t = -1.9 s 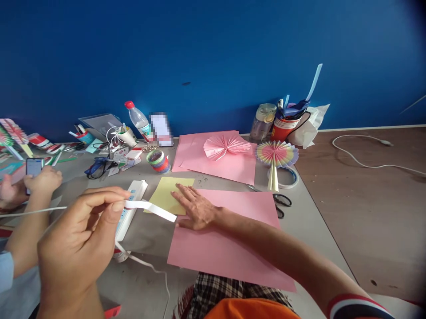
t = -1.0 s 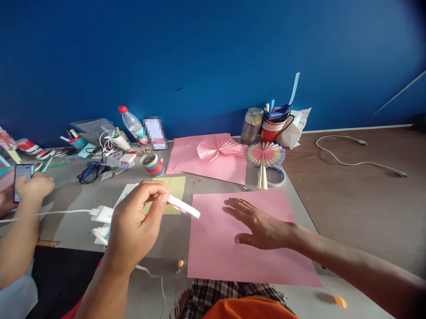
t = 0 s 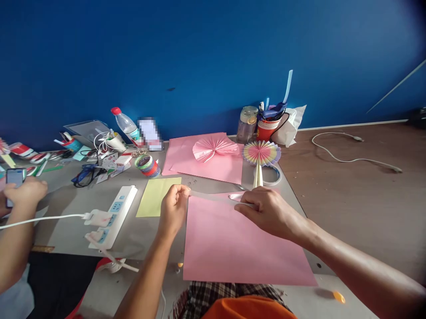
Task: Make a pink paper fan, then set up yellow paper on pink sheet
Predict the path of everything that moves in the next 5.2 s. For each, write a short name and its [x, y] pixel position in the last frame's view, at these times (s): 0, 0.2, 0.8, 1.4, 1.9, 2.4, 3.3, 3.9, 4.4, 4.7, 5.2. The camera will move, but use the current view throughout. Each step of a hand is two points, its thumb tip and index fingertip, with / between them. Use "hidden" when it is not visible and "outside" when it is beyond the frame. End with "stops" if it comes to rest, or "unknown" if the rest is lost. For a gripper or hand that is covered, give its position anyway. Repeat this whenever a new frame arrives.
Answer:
left hand: [188, 190]/[188, 192] [188, 193]/[188, 194] [188, 195]/[189, 196] [185, 194]/[187, 195] [186, 194]/[188, 195] [186, 194]/[187, 195] [185, 196]/[188, 198] [185, 196]/[188, 197] [183, 196]/[182, 189] [175, 195]/[174, 186] [205, 211]/[208, 200]
right hand: [238, 203]/[253, 215] [233, 197]/[243, 208] [228, 196]/[237, 203] [232, 192]/[225, 192] [234, 194]/[229, 196] [233, 194]/[229, 197] [234, 199]/[231, 203] [231, 199]/[229, 201] stops

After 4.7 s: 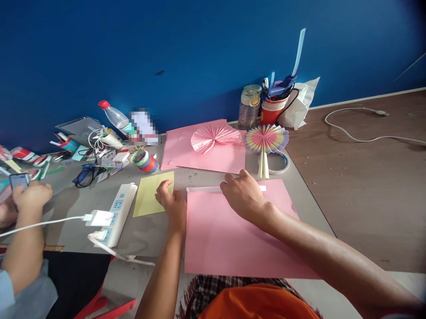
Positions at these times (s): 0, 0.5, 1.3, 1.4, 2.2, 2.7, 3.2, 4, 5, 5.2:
white double-sided tape strip: [217, 189] [217, 189] [217, 189] [217, 189] [213, 187] [214, 187] [214, 186] [214, 184] [202, 178] [194, 181]
left hand: [175, 191]/[173, 182] [206, 206]/[209, 194] [215, 209]/[208, 190] [215, 209]/[207, 190] [213, 210]/[211, 197] stops
right hand: [233, 194]/[231, 193] [231, 192]/[229, 191] [229, 191]/[228, 190] [228, 191]/[227, 190] [229, 186]/[225, 186] [229, 185]/[226, 185] [229, 186]/[226, 184] [228, 182]/[225, 181] [214, 171]/[212, 173] [205, 170]/[203, 172]

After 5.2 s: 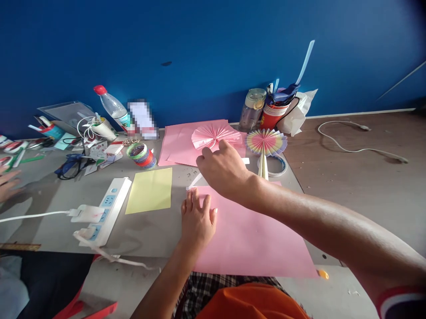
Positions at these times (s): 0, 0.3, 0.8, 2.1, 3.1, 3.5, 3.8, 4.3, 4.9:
white double-sided tape strip: [198, 177] [196, 177] [208, 182] [214, 184] [211, 185] stops
left hand: [210, 208]/[208, 195] [211, 208]/[209, 195] [210, 209]/[207, 197] [209, 208]/[202, 195] [211, 207]/[197, 190] [211, 207]/[198, 189] [211, 207]/[198, 189] [202, 202]/[194, 190] [196, 190]/[197, 185]
right hand: [211, 167]/[208, 169] [208, 166]/[205, 167] [221, 175]/[217, 175] [230, 183]/[227, 181] [226, 184]/[222, 182] stops

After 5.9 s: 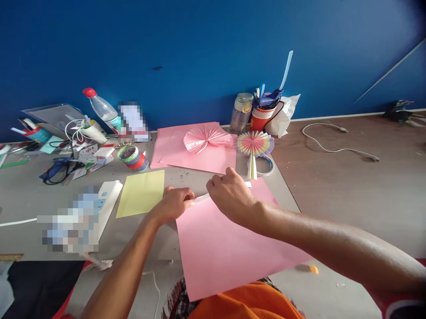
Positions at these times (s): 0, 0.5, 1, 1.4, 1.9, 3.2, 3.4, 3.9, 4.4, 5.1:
white double-sided tape strip: [204, 198] [205, 206] [207, 211] [207, 212] [207, 212] [204, 208] [204, 207] [206, 209] [212, 207] [216, 206]
large pink paper sheet: [236, 237] [236, 248] [236, 251] [233, 242] [231, 241] [228, 247] [228, 249] [228, 251] [226, 246] [226, 246]
left hand: [192, 200]/[191, 204] [191, 212]/[188, 218] [189, 218]/[189, 226] [187, 215]/[189, 221] [187, 215]/[188, 220] [183, 209]/[186, 213] [189, 214]/[196, 209] [213, 234]/[214, 211] [218, 238]/[213, 213] [219, 239]/[214, 213]
right hand: [222, 194]/[217, 191] [225, 201]/[219, 200] [228, 206]/[220, 202] [228, 208]/[223, 210] [227, 207]/[225, 214] [222, 208]/[219, 208] [221, 207]/[218, 208] [221, 209]/[218, 208] [228, 210]/[224, 209] [228, 205]/[230, 201]

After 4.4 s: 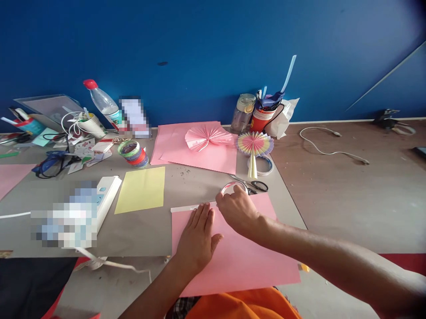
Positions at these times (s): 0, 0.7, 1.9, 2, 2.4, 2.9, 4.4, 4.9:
white double-sided tape strip: [213, 204] [217, 203] [219, 202] [219, 202] [220, 202] stops
right hand: [230, 207]/[225, 206] [230, 202]/[231, 198] [264, 191]/[272, 196] [265, 190]/[273, 195] [274, 192]/[283, 196] [275, 192]/[285, 196] [276, 196]/[286, 199] [277, 199]/[287, 202]

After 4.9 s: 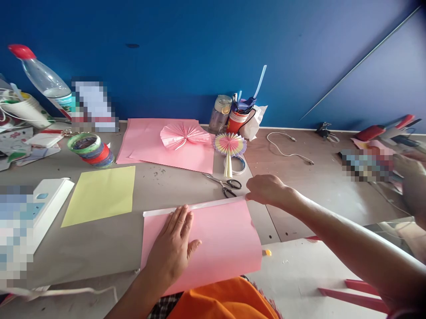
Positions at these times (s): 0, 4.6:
right hand: [249, 197]/[257, 200] [248, 195]/[248, 195]

